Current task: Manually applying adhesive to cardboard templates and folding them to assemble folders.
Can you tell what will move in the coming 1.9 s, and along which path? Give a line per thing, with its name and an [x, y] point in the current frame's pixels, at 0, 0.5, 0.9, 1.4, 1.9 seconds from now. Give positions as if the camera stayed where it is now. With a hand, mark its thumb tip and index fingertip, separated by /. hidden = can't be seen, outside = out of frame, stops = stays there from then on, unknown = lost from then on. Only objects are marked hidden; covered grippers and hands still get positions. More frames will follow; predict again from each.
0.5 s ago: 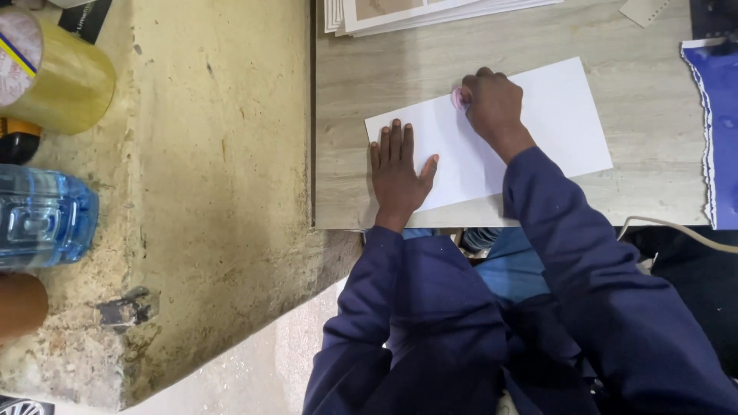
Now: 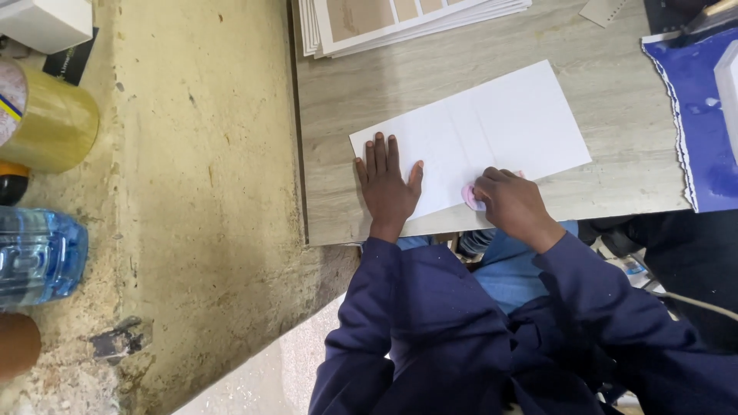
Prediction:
small pink rubbing pad: [476, 195] [417, 109] [452, 199] [489, 104] [507, 87]
left hand: [421, 163]/[392, 139] [413, 162]/[392, 139] [406, 160]/[390, 138] stops
right hand: [483, 197]/[480, 199] [422, 109]/[420, 116] [468, 207]/[460, 207] [497, 117]/[496, 110] [520, 91]/[513, 93]

